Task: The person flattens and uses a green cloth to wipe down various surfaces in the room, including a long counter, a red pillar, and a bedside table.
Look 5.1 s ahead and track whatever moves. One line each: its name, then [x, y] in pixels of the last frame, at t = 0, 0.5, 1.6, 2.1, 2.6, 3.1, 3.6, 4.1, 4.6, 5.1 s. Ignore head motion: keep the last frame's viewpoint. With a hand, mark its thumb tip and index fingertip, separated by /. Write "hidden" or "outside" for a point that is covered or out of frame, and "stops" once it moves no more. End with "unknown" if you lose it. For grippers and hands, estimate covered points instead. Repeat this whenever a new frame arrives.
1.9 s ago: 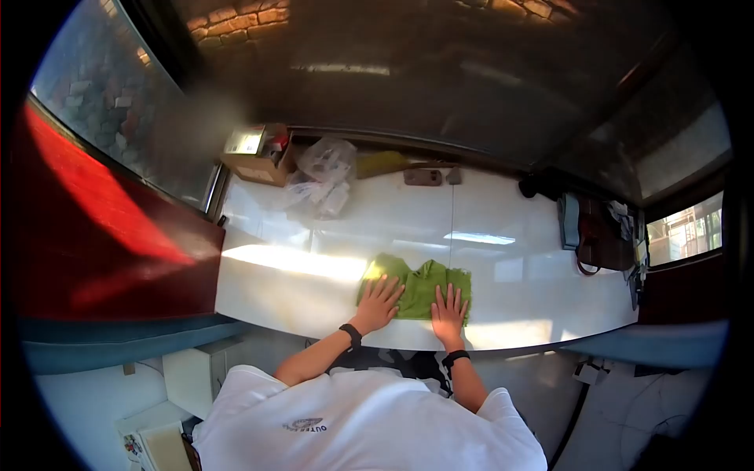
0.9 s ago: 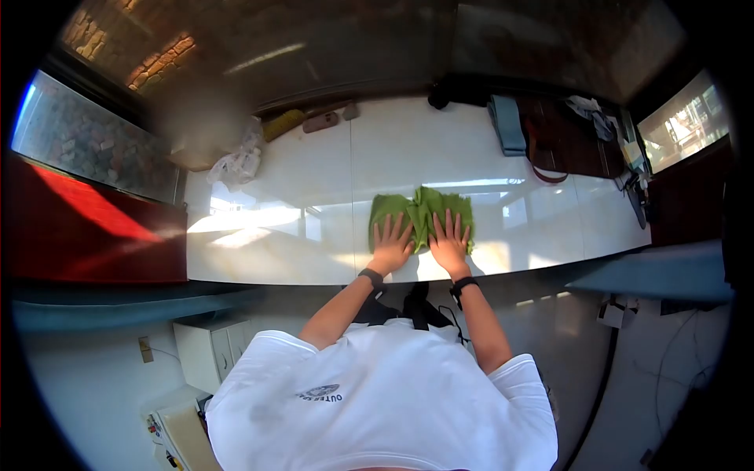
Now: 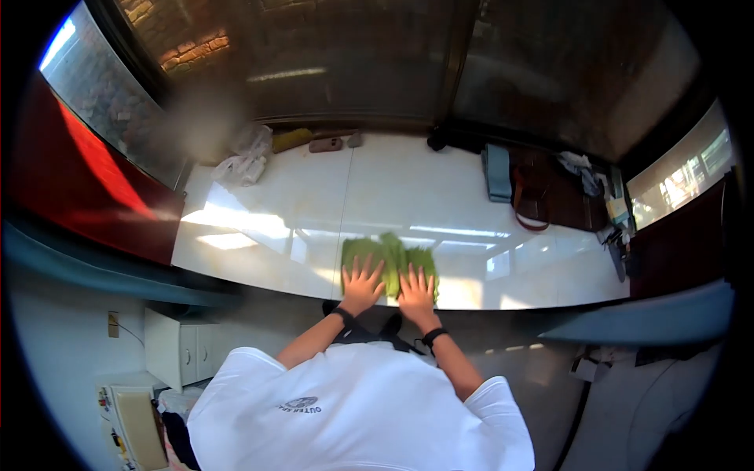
green cloth: [390, 265] [398, 248] [399, 270] [391, 286] [392, 276] [405, 262] [438, 279] [437, 278] [415, 269] [415, 272]
left hand: [383, 285]/[381, 262] [390, 273]/[387, 249] [384, 289]/[384, 267] [375, 301]/[377, 278] [377, 295]/[379, 272] [394, 287]/[394, 265] [419, 295]/[423, 276] [424, 295]/[427, 275] [401, 289]/[401, 266] [403, 286]/[403, 263]
right hand: [401, 293]/[400, 271] [406, 268]/[417, 248] [411, 299]/[420, 271] [412, 309]/[414, 288] [407, 302]/[415, 281] [419, 287]/[427, 265] [454, 300]/[458, 282] [445, 296]/[450, 277] [425, 294]/[429, 274] [424, 295]/[430, 273]

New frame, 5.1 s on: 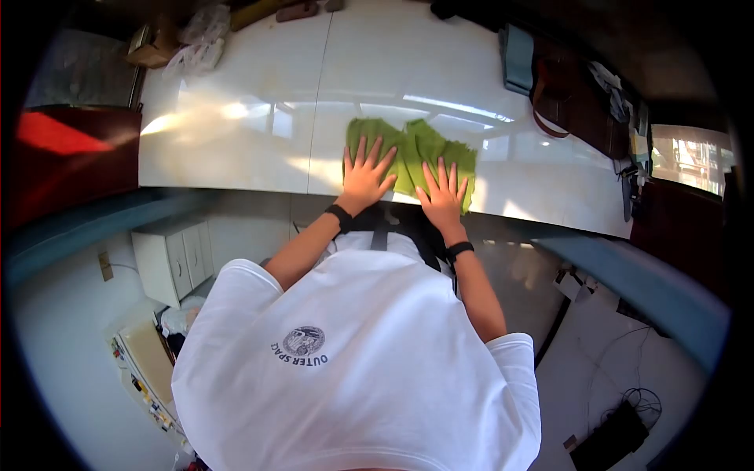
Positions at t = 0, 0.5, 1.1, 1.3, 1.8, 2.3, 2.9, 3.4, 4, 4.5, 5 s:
green cloth: [409, 160] [428, 140] [465, 148] [481, 170] [506, 168] [520, 150] [549, 168] [583, 209] [653, 243] [715, 273] hidden
left hand: [394, 177]/[394, 149] [415, 163]/[418, 135] [456, 170]/[454, 140] [469, 189]/[467, 160] [498, 191]/[504, 166] [511, 169]/[517, 145] [542, 189]/[543, 167] [575, 223]/[582, 204] [641, 256]/[654, 246] [704, 275]/[715, 278] unknown
right hand: [419, 188]/[427, 163] [421, 171]/[433, 147] [464, 177]/[472, 153] [490, 200]/[493, 178] [505, 196]/[513, 175] [520, 176]/[527, 158] [557, 195]/[554, 184] [584, 237]/[582, 227] [644, 264]/[649, 253] [698, 276]/[706, 276] unknown

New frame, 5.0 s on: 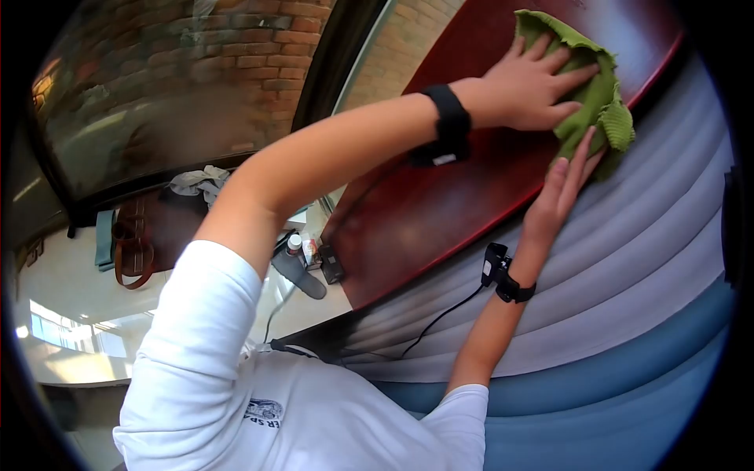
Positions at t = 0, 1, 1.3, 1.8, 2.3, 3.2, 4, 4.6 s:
green cloth: [586, 92] [524, 144] [570, 58] [586, 73] [546, 120] [460, 78] [448, 227] [248, 364]
left hand: [573, 116]/[594, 75] [499, 166]/[524, 128] [532, 37]/[544, 9] [554, 78]/[580, 60] [528, 142]/[548, 108] [459, 76]/[460, 66] [454, 249]/[461, 223] [243, 386]/[234, 375]
right hand: [561, 157]/[594, 134] [513, 188]/[521, 163] [568, 115]/[576, 84] [577, 125]/[581, 108] [541, 172]/[539, 153] [440, 150]/[449, 130] [433, 285]/[446, 269] [272, 376]/[263, 360]

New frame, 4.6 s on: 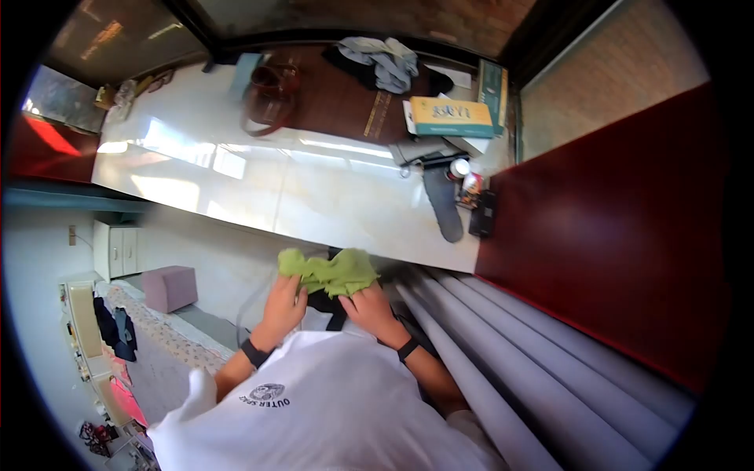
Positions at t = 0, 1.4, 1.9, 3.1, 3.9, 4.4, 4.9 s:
green cloth: [328, 271] [303, 197] [310, 197] [316, 200] [312, 194] [317, 202] [306, 198]
left hand: [306, 290]/[305, 274] [279, 201]/[276, 185] [293, 199]/[290, 181] [299, 208]/[296, 181] [303, 206]/[297, 178] [303, 213]/[297, 184] unknown
right hand: [344, 295]/[346, 275] [316, 202]/[320, 201] [329, 223]/[337, 206] [343, 216]/[349, 195] [330, 211]/[340, 189] [340, 204]/[350, 197] [319, 171]/[320, 158]

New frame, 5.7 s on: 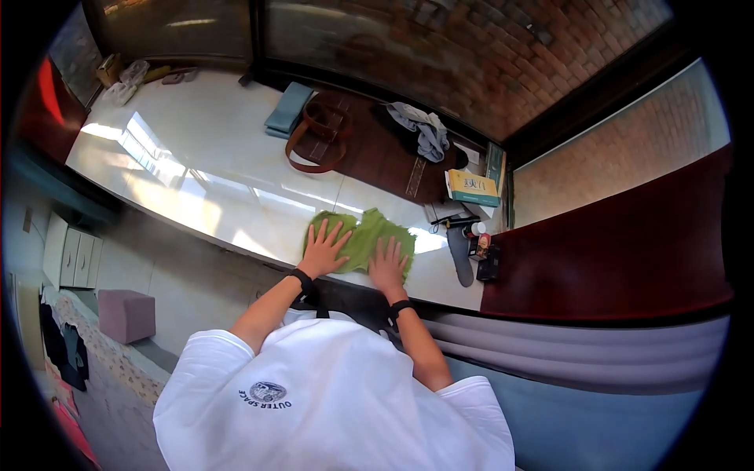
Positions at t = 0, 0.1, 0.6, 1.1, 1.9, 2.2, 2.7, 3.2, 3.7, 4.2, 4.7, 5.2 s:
green cloth: [358, 243] [355, 253] [357, 239] [363, 240] [364, 249] [365, 248] [364, 249] [364, 246] [365, 244] [366, 248] [379, 249] [405, 256]
left hand: [347, 260]/[350, 232] [342, 268]/[346, 241] [349, 257]/[348, 227] [352, 252]/[352, 224] [353, 259]/[354, 236] [354, 249]/[356, 226] stops
right hand: [368, 260]/[381, 239] [364, 274]/[374, 252] [365, 259]/[379, 238] [376, 257]/[392, 238] [374, 266]/[387, 247] [379, 257]/[394, 240] unknown

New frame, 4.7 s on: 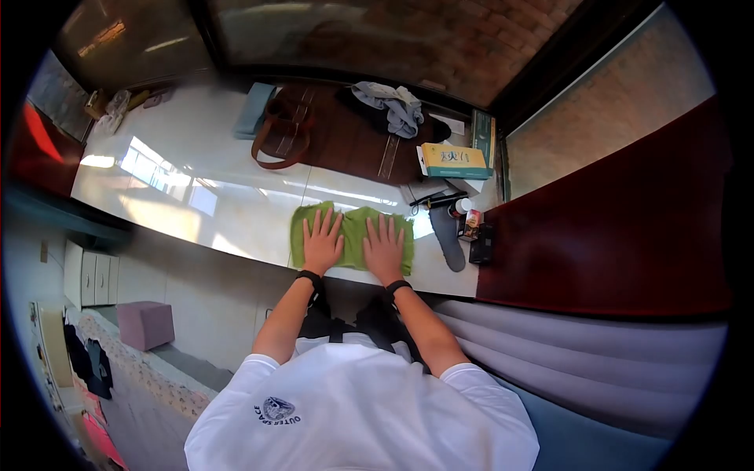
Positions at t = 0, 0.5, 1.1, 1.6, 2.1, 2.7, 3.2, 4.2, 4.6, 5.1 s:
green cloth: [352, 238] [382, 243] [385, 241] [351, 231] [327, 227] [300, 207] [280, 221] [283, 210] [278, 204] [262, 210]
right hand: [366, 240]/[370, 220] [397, 248]/[398, 228] [401, 247]/[405, 226] unknown

